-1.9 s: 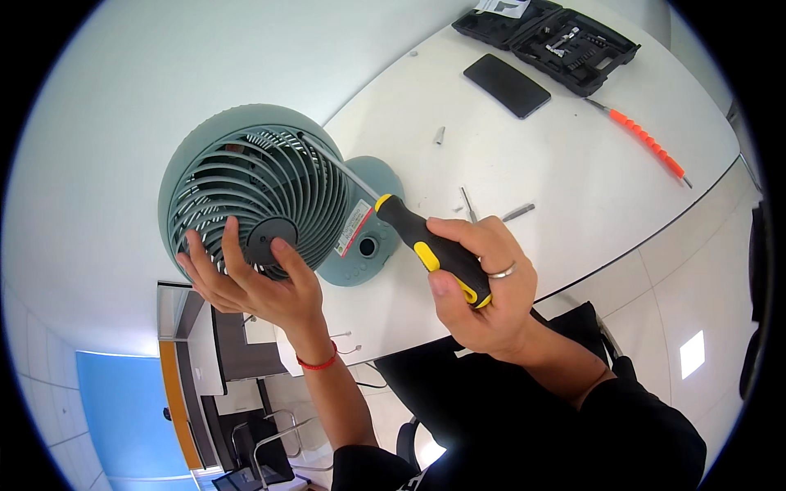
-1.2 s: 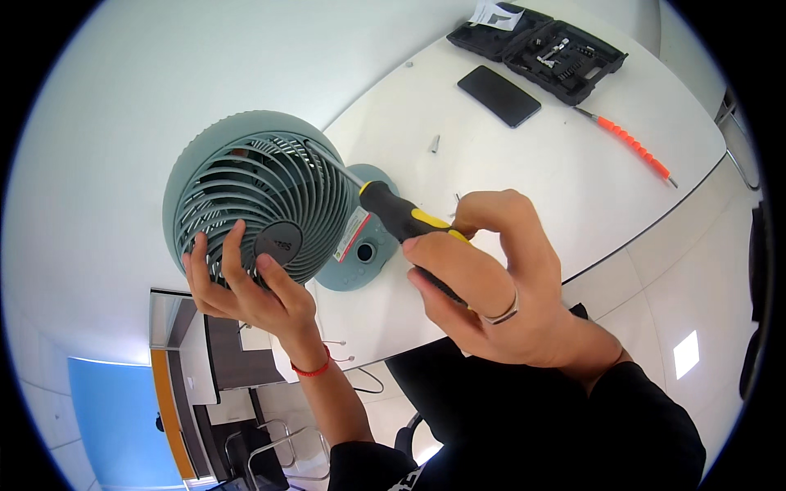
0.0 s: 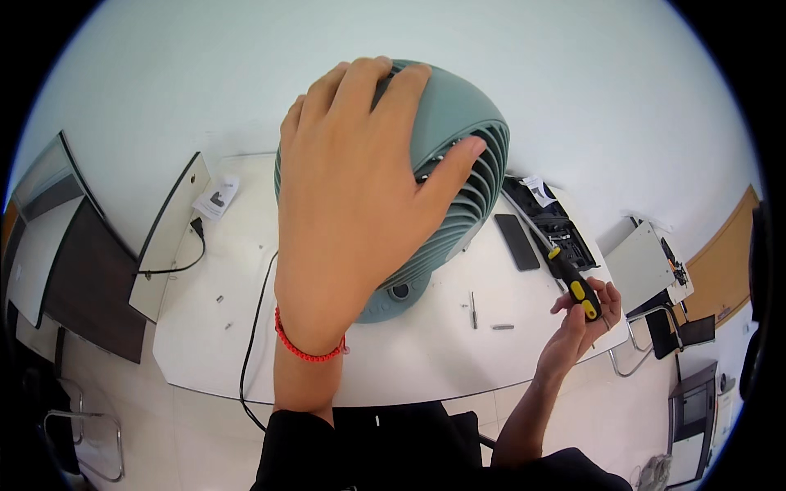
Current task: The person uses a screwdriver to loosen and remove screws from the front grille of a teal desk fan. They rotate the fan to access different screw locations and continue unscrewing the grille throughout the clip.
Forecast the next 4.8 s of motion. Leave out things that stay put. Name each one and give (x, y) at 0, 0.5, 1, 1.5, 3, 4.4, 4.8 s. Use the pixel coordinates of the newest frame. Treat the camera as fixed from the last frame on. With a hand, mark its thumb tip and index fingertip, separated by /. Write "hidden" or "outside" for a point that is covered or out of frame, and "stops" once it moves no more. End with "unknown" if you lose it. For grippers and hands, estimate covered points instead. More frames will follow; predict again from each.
teal desk fan: (399, 187) (384, 191) (382, 187) (406, 192) (387, 208) (422, 187) (380, 188)
black and yellow screwdriver: (558, 258) (564, 248) (569, 245) (562, 262) (561, 225) (547, 216) (534, 243)
left hand: (457, 143)/(421, 76) (460, 151)/(419, 94) (450, 133)/(415, 75) (447, 134)/(404, 70) (438, 159)/(430, 84) (419, 162)/(411, 75) (311, 151)/(317, 69)
right hand: (594, 297)/(607, 280) (598, 281)/(605, 267) (603, 276)/(614, 262) (601, 308)/(615, 292) (611, 248)/(619, 233) (586, 244)/(589, 231) (552, 285)/(579, 252)

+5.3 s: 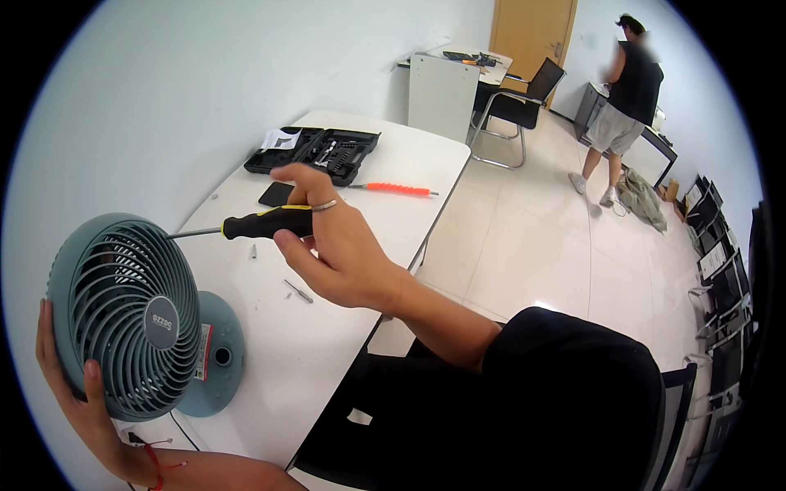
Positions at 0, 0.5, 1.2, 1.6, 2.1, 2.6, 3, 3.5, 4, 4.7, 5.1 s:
teal desk fan: (133, 319) (133, 317) (132, 317) (132, 318) (132, 320) (126, 322) (130, 320) (128, 322) (126, 326) (119, 337) (117, 338)
black and yellow screwdriver: (238, 227) (239, 233) (241, 240) (241, 235) (241, 238) (237, 238) (246, 239) (244, 247) (249, 243) (249, 225) (275, 211)
right hand: (281, 225)/(282, 180) (275, 239)/(279, 218) (263, 250)/(283, 242) (258, 246)/(275, 224) (250, 243)/(270, 239) (255, 250)/(257, 227) (256, 249)/(273, 236) (263, 260)/(268, 236) (266, 260)/(267, 235) (263, 234)/(276, 214) (302, 222)/(289, 199)

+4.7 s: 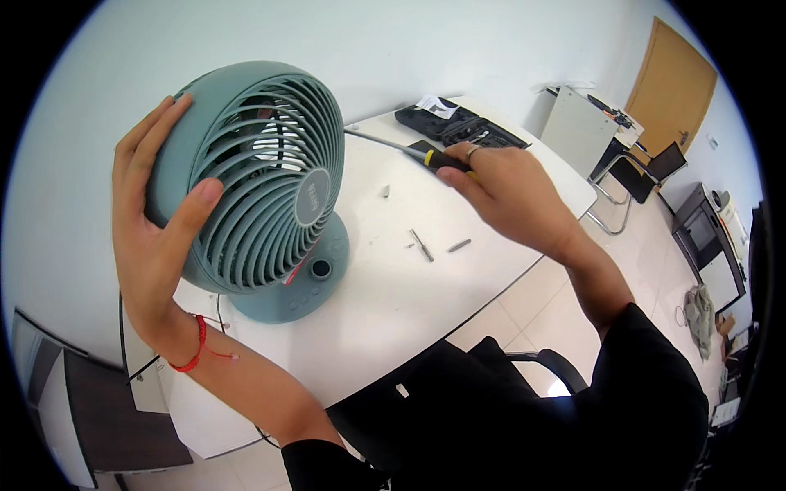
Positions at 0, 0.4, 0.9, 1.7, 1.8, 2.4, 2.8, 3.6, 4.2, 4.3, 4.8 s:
teal desk fan: (252, 187) (254, 185) (259, 187) (272, 196) (277, 191) (281, 190) (300, 175) (300, 169) stops
black and yellow screwdriver: (434, 160) (466, 160) (455, 168) (561, 101) (607, 174) (488, 237) (512, 195) (568, 186) (526, 195) (506, 208) (375, 230)
left hand: (213, 187)/(188, 108) (215, 179)/(178, 110) (219, 152)/(169, 115) (139, 169)/(113, 133) (138, 155)/(128, 119) (150, 175)/(165, 148) (214, 189)/(181, 138) unknown
right hand: (447, 174)/(461, 164) (488, 182)/(483, 158) (491, 190)/(476, 154) (587, 122)/(596, 100) (625, 201)/(635, 164) (508, 259)/(526, 235) (531, 213)/(545, 195) (595, 219)/(673, 216) (525, 252)/(631, 266) (491, 281)/(594, 300) (374, 375)/(361, 335)

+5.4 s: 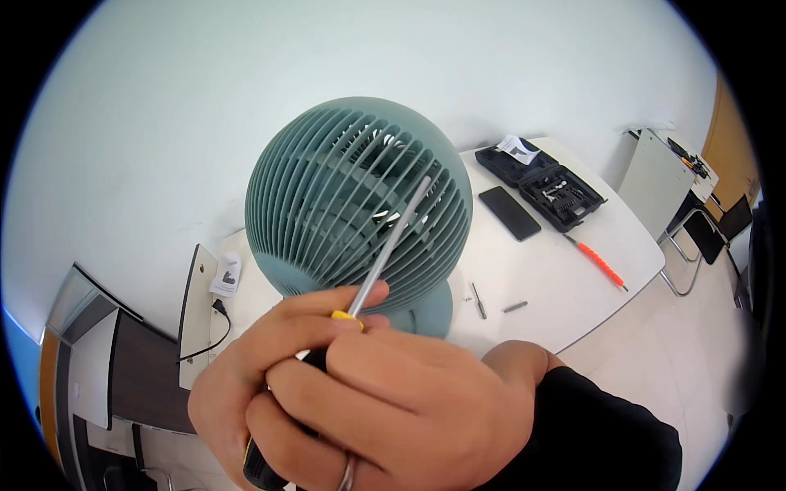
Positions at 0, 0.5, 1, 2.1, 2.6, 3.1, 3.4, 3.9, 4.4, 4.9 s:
black and yellow screwdriver: (340, 327) (338, 335) (315, 357) (316, 328) (335, 308) (342, 307) stops
left hand: (332, 327)/(295, 284) (288, 316)/(290, 309) (254, 344)/(279, 342) (281, 318)/(299, 334) (305, 303)/(309, 322) (314, 310)/(323, 321) (306, 312)/(318, 317) (308, 311)/(317, 309) (288, 324)/(302, 340) (327, 301)/(340, 330)
right hand: (311, 467)/(290, 406) (274, 415)/(270, 404) (254, 429)/(257, 416) (292, 430)/(293, 396) (309, 410)/(307, 375) (315, 408)/(314, 379) (317, 412)/(317, 382) (324, 410)/(329, 377) (319, 421)/(321, 391) (314, 423)/(306, 390)

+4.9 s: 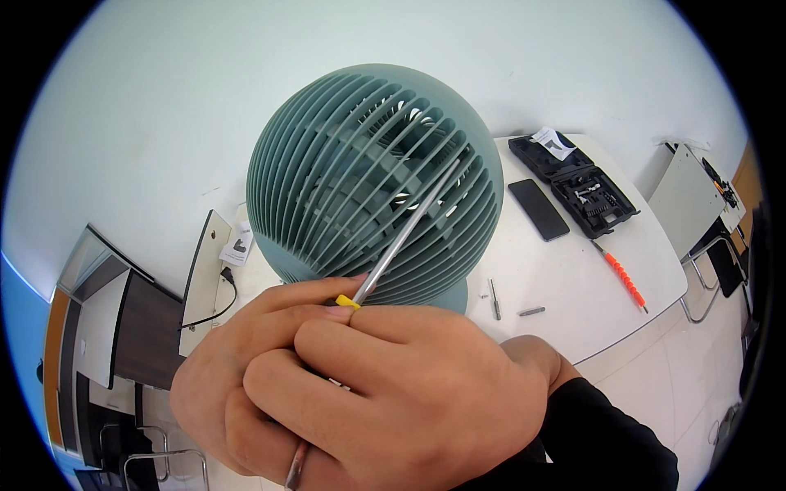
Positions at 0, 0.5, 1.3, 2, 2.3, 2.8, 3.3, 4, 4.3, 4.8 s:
black and yellow screwdriver: (346, 306) (351, 308) (354, 298) (354, 315) (345, 323) (352, 318) (341, 323) (347, 319) (339, 322) (333, 321)
left hand: (326, 296)/(337, 329) (327, 303)/(330, 338) (330, 310)/(324, 345) (340, 324)/(320, 358) (311, 380)/(281, 404) (295, 402)/(260, 421) (300, 400)/(259, 419) (295, 407)/(249, 421) (293, 412)/(242, 425) (285, 411)/(242, 422)
right hand: (293, 434)/(287, 398) (289, 430)/(284, 389) (283, 422)/(292, 398) (261, 411)/(279, 389) (273, 427)/(289, 421) (260, 447)/(294, 450) (262, 431)/(271, 416) (306, 444)/(277, 420) (357, 431)/(388, 433) (309, 434)/(286, 409)

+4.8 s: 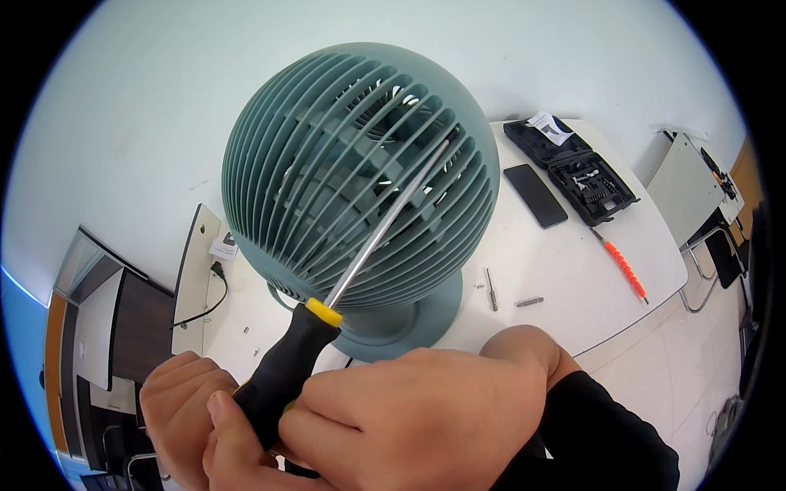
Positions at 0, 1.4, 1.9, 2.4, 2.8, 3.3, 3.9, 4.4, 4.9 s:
black and yellow screwdriver: (317, 323) (319, 320) (325, 315) (312, 314) (306, 317) (310, 316) (306, 315) (302, 314) (306, 322)
left hand: (270, 420)/(228, 430) (270, 390)/(245, 384) (250, 403)/(232, 388) (240, 397)/(233, 388) (225, 400)/(226, 394) (228, 402)/(235, 388) (204, 416)/(219, 384) (204, 434)/(226, 389) (204, 421)/(229, 393)
right hand: (294, 447)/(266, 424) (296, 443)/(280, 426) (257, 452)/(283, 436) (256, 442)/(284, 432) (253, 441)/(276, 420) (245, 454)/(244, 431) (256, 453)/(237, 425) (271, 448)/(237, 416) (288, 442)/(237, 409)

